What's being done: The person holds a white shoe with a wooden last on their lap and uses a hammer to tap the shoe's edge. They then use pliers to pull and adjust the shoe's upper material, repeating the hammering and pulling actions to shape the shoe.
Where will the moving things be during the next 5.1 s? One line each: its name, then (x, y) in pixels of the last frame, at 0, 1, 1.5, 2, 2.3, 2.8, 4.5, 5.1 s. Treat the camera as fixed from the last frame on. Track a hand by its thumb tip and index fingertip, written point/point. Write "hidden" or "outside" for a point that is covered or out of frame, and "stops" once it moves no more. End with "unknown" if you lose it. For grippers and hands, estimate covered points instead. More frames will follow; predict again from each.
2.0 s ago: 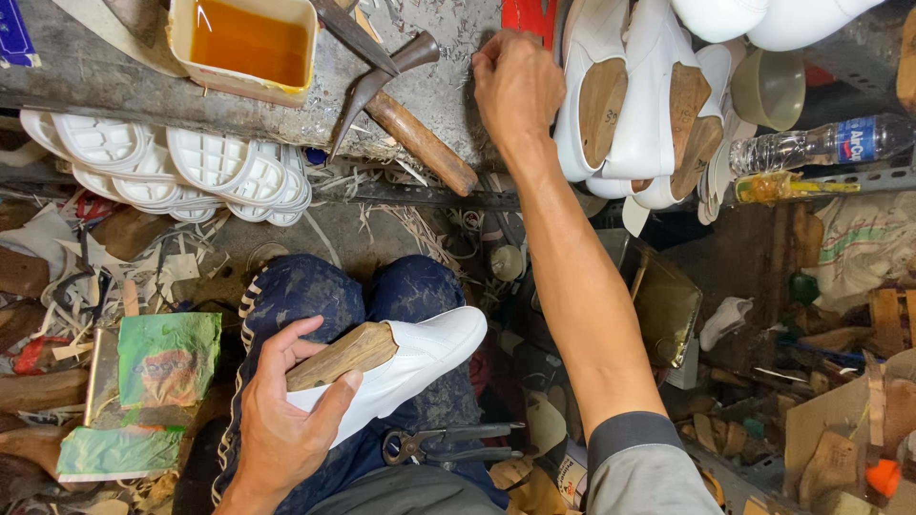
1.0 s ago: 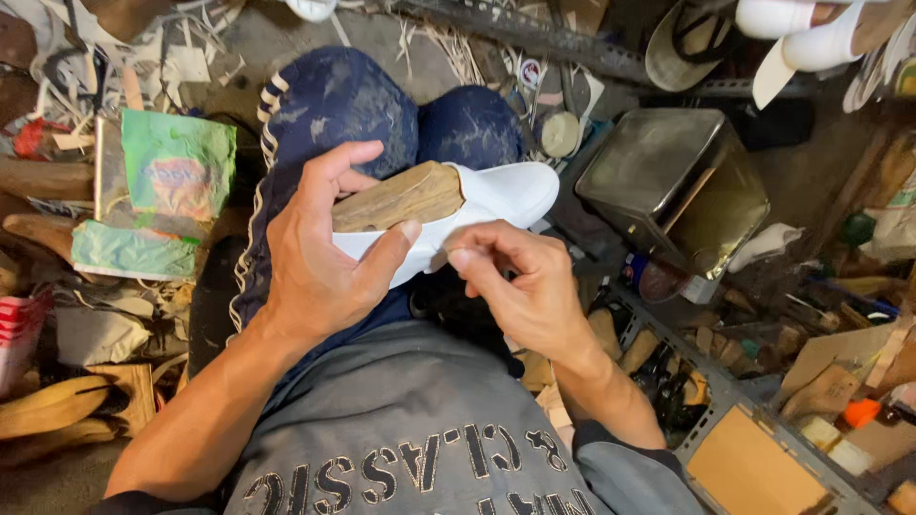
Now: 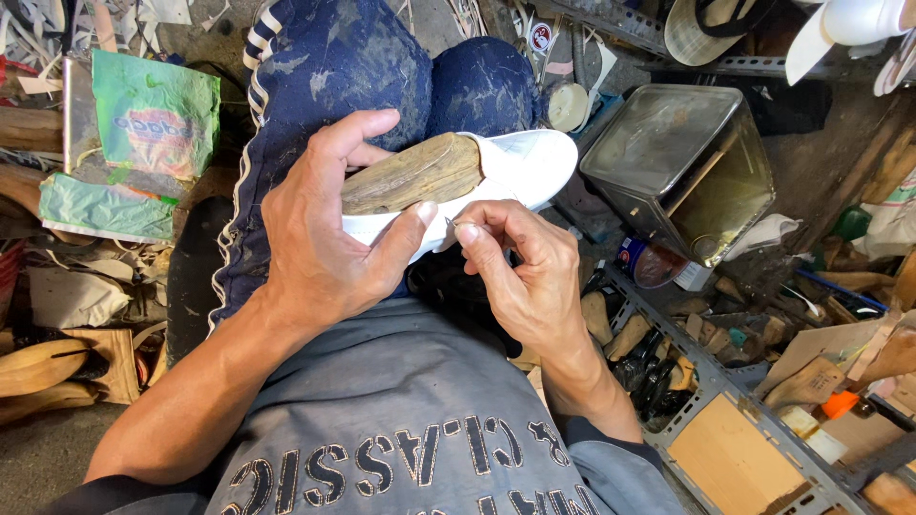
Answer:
white shoe on a wooden last: (449, 183) (446, 182) (439, 176) (428, 173) (434, 177) (435, 158) (445, 115) (478, 126)
wooden-handled hammer: hidden hidden hidden hidden (624, 248) (525, 218) hidden hidden
metal pincer pliers: (471, 284) (471, 284) (471, 284) (471, 284) (471, 284) (471, 284) (471, 284) (469, 306)
small metal tack: (451, 225) (446, 219) (430, 191) (420, 188) (431, 190) hidden hidden hidden
left hand: (424, 205)/(385, 125) (421, 206)/(381, 122) (401, 182)/(351, 84) (388, 181)/(337, 80) (399, 178)/(349, 78) (395, 175)/(341, 78) (411, 172)/(430, 131) (460, 105)/(456, 126)
right hand: (469, 233)/(464, 240) (462, 227)/(459, 238) outside/(606, 41) unknown

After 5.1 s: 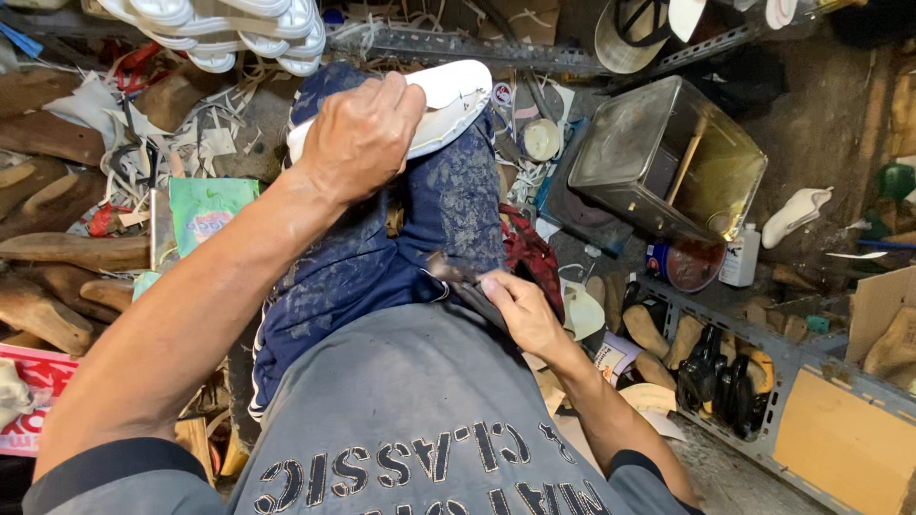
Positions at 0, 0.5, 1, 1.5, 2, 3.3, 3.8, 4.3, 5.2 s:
white shoe on a wooden last: (418, 117) (379, 122) (382, 107) (386, 113) (386, 107) (402, 115) (412, 148) (403, 161) (424, 129)
metal pincer pliers: (469, 289) (430, 258) (405, 192) (411, 189) (414, 168) (413, 190) (412, 208) (444, 199) (469, 208)
left hand: (400, 106)/(402, 121) (349, 174)/(331, 117) (359, 151)/(348, 102) (367, 160)/(361, 113) (369, 150)/(357, 91) (368, 139)/(358, 88) (396, 163)/(374, 138) (397, 165)/(389, 165) (402, 188)/(382, 99)
right hand: (489, 287)/(476, 298) (432, 284)/(441, 278) (411, 228)/(412, 218) (414, 228)/(410, 210) (431, 211)/(415, 209) (413, 223)/(416, 222) (406, 229)/(413, 230) (439, 230)/(462, 174) (465, 234)/(476, 226)

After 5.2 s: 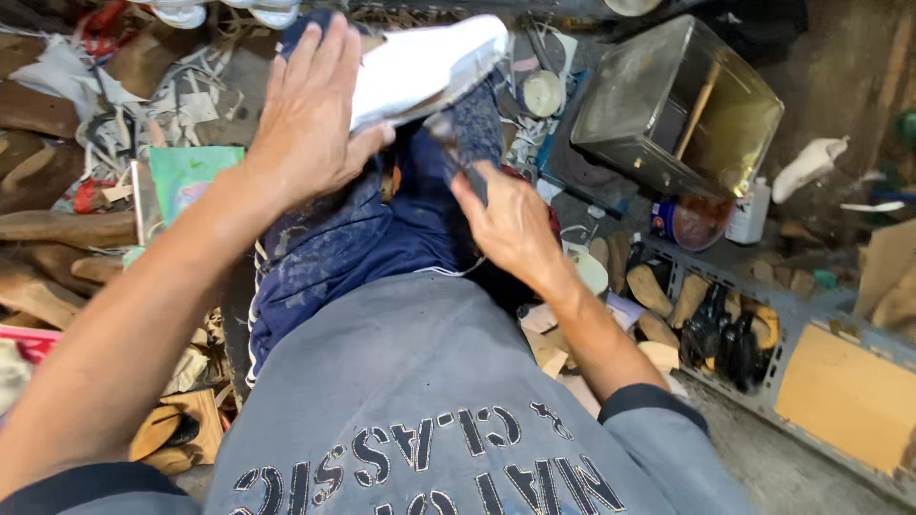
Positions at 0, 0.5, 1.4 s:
white shoe on a wooden last: (408, 72) (413, 93) (421, 101)
metal pincer pliers: (461, 160) (462, 139) (461, 142)
left hand: (388, 139)/(359, 38) (395, 123)/(392, 87) (399, 125)/(394, 101)
right hand: (459, 189)/(469, 180) (501, 169)/(486, 135) (502, 177)/(489, 136)

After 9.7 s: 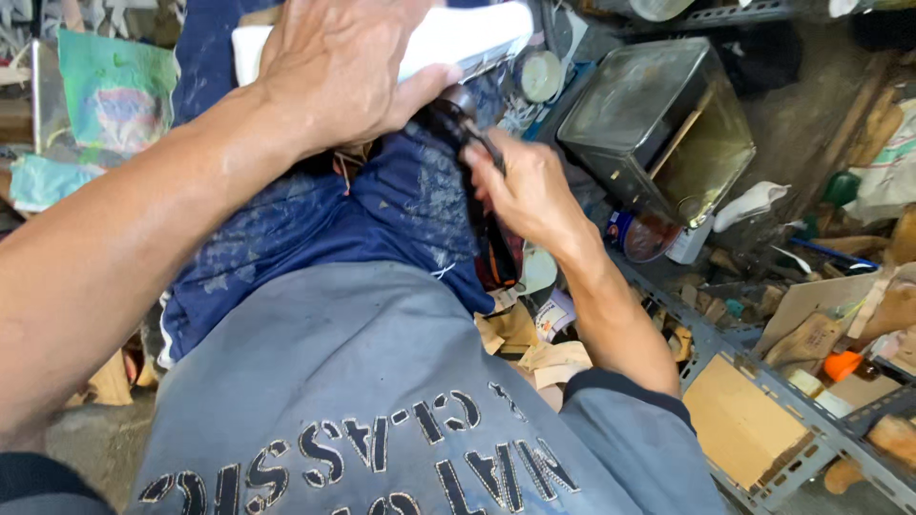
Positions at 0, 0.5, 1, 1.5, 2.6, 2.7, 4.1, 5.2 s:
white shoe on a wooden last: (422, 43) (401, 23) (395, 19) (393, 31) (390, 22) (391, 28) (337, 62) (354, 85)
wooden-handled hammer: hidden outside outside (528, 71) (449, 131) (432, 106) hidden hidden
metal pincer pliers: (475, 136) (448, 250) stops
left hand: (449, 84)/(438, 2) (445, 44)/outside (408, 61)/outside (418, 67)/(437, 21) outside outside (296, 138)/(285, 40) (359, 106)/(346, 100)
right hand: (473, 160)/(481, 177) (505, 96)/(494, 98) outside (504, 68)/(493, 17) (410, 136)/(420, 108) (409, 126)/(409, 83) unknown

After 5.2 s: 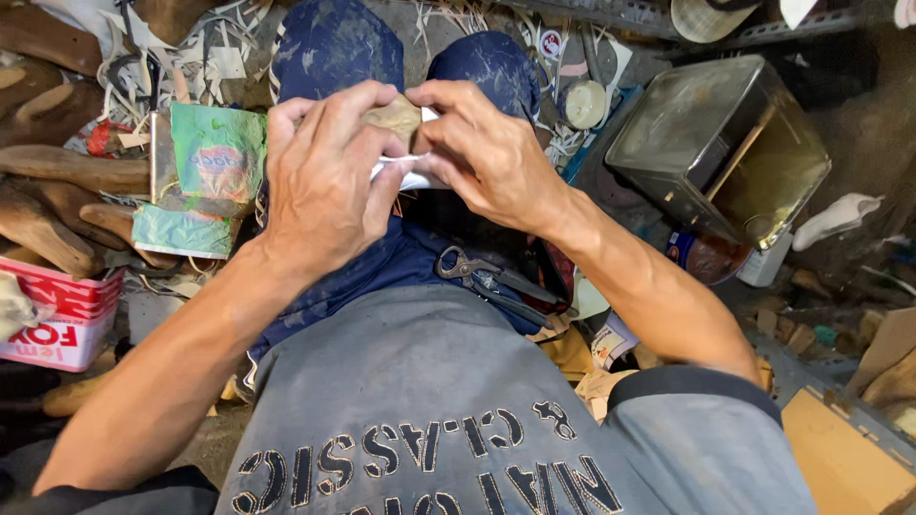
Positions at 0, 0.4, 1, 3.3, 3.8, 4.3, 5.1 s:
white shoe on a wooden last: (404, 146) (412, 154) (406, 152) (413, 147) (422, 148) stops
left hand: (408, 163)/(397, 159) (409, 170)/(408, 154) (413, 182)/(408, 165) (394, 156)/(383, 121) (395, 158)/(385, 125) (405, 151)/(391, 116) (404, 165)/(391, 126)

